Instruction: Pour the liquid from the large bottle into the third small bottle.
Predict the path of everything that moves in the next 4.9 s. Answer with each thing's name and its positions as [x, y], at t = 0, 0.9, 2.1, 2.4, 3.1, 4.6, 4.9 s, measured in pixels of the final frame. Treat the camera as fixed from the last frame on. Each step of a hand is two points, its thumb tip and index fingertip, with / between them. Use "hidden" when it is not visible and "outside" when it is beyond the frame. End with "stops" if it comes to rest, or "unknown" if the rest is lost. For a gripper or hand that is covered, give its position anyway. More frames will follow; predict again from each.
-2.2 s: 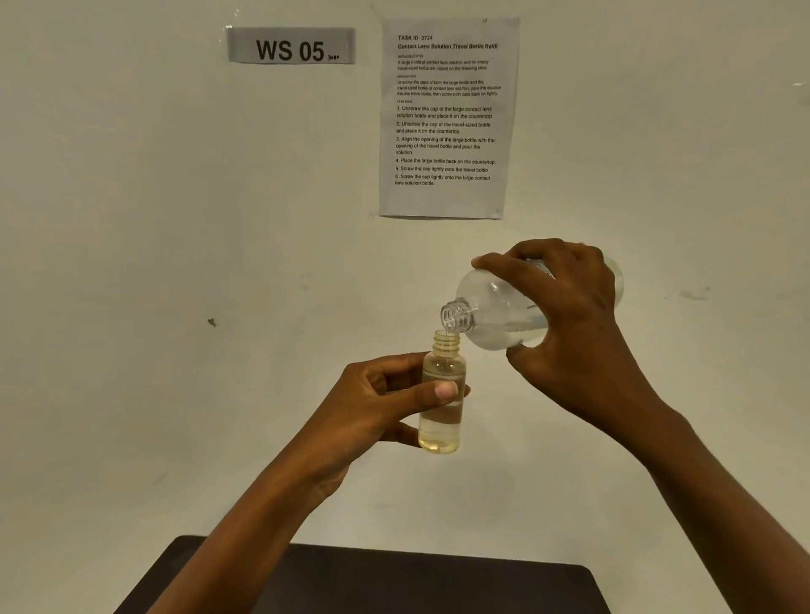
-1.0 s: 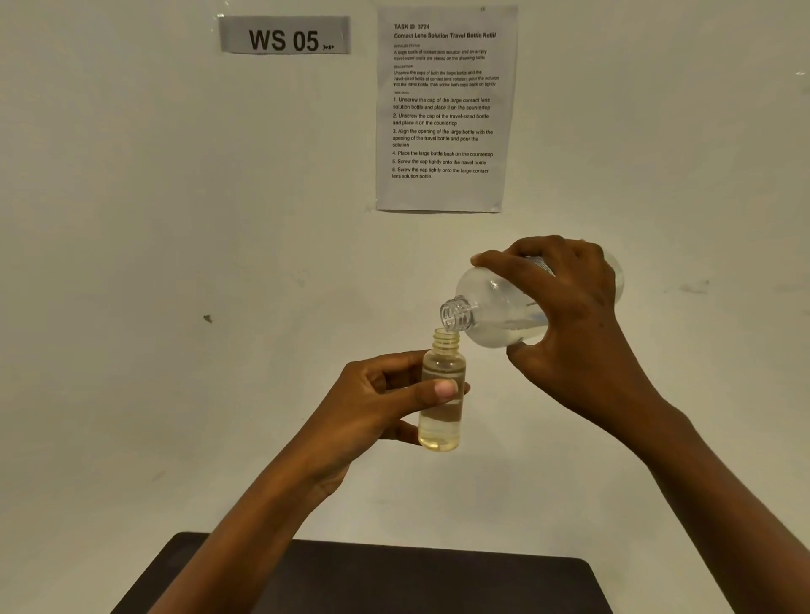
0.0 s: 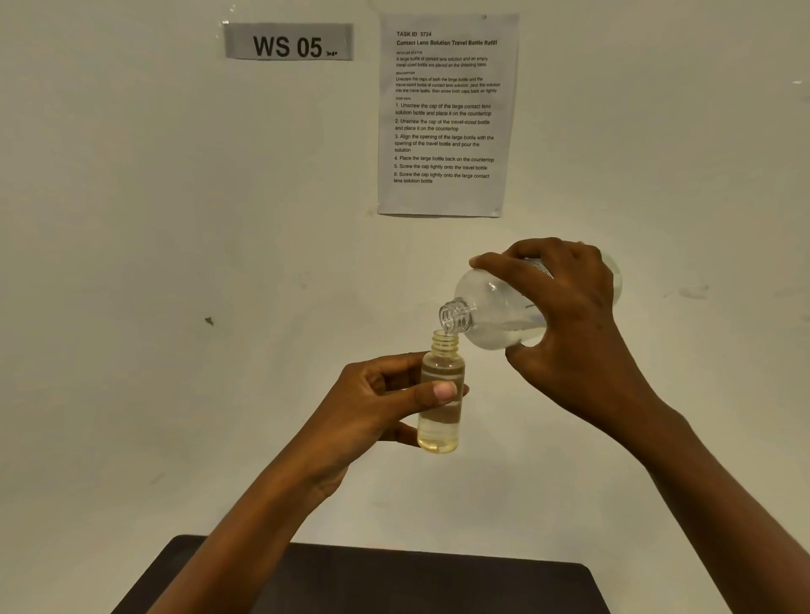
large clear bottle with blue label: [526, 301] [526, 304] [529, 304] [528, 304] [517, 336] outside outside
small pale yellowish bottle: [440, 392] [440, 394] [443, 395] [442, 394] [437, 416] outside outside
left hand: [447, 387]/[457, 355] [446, 387]/[457, 356] [448, 389]/[460, 356] [447, 389]/[459, 356] [443, 410]/[452, 377] outside outside
right hand: [507, 336]/[480, 259] [507, 337]/[478, 262] [505, 340]/[479, 262] [503, 341]/[480, 263] [504, 364]/[475, 290] outside outside

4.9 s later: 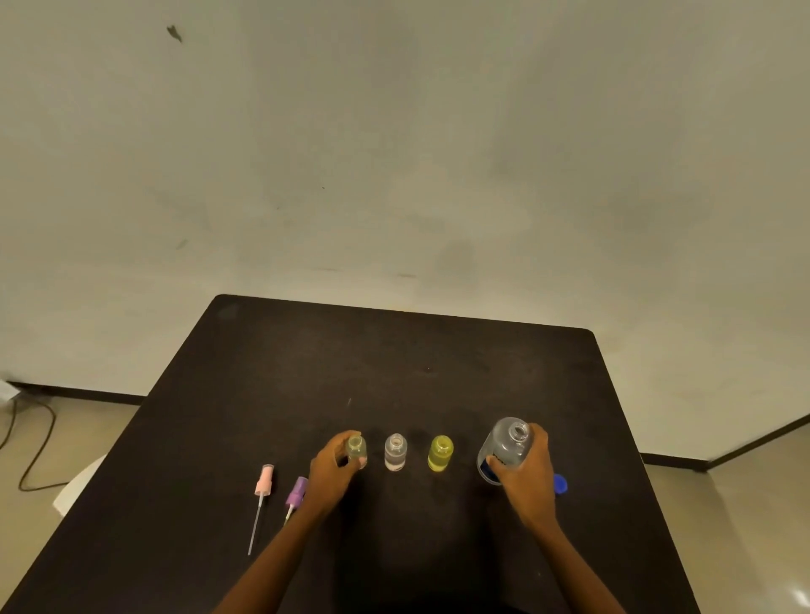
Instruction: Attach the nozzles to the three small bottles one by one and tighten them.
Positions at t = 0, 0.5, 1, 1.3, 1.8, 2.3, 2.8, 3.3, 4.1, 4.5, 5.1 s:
blue spray nozzle: [307, 498] [307, 498] [316, 495] [323, 502] [339, 494] [431, 490] [481, 400] [451, 423] [498, 328] [565, 250] [558, 250]
small bright yellow bottle: [440, 453] [440, 453] [440, 453] [440, 453] [440, 453] [440, 453] [440, 453] [439, 451] [468, 373] [522, 328] [524, 327]
left hand: [360, 466]/[355, 447] [305, 488]/[297, 479] [321, 498]/[303, 475] [346, 511]/[314, 497] [343, 499]/[334, 490] [431, 508]/[424, 490] [449, 479]/[421, 434] [451, 469]/[444, 442] [492, 379]/[481, 355] [544, 329]/[525, 294] [554, 320]/[525, 285]
right hand: [485, 462]/[515, 425] [504, 440]/[538, 406] [474, 466]/[478, 431] [458, 483]/[453, 454] [450, 499]/[439, 486] [428, 499]/[428, 486] [474, 403]/[480, 393] [448, 427]/[449, 423] [491, 333]/[494, 315] [558, 250]/[549, 219] [571, 231]/[543, 198]

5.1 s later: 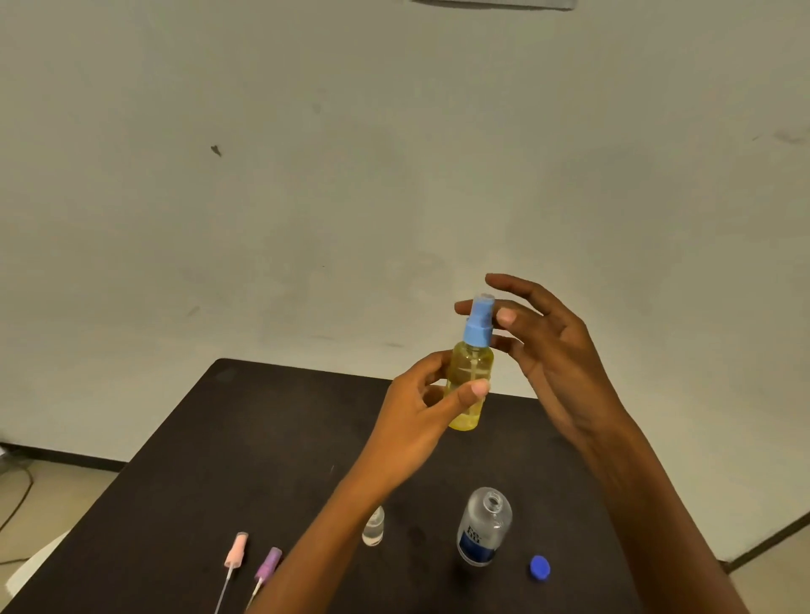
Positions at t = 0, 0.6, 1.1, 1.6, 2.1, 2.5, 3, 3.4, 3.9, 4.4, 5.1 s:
blue spray nozzle: [480, 322] [478, 322] [476, 325] [475, 326] [477, 330] [478, 332] [480, 332] [481, 333] [477, 335] [466, 345] [432, 473]
small bright yellow bottle: [468, 386] [468, 385] [466, 384] [466, 386] [466, 388] [466, 389] [467, 389] [468, 389] [466, 389] [452, 393] [422, 504]
left hand: [490, 380]/[475, 352] [484, 380]/[474, 352] [483, 381]/[476, 354] [484, 381]/[478, 356] [483, 385]/[478, 359] [483, 386]/[477, 358] [486, 385]/[480, 358] [493, 384]/[481, 355] [487, 394]/[478, 355] [463, 397]/[459, 366] [319, 501]/[318, 484]
right hand: [489, 308]/[479, 282] [474, 333]/[485, 277] [479, 330]/[480, 282] [474, 335]/[480, 289] [477, 341]/[483, 294] [479, 337]/[486, 294] [474, 346]/[487, 296] [486, 341]/[488, 291] [461, 350]/[495, 313] [447, 347]/[486, 346] [427, 474]/[427, 450]

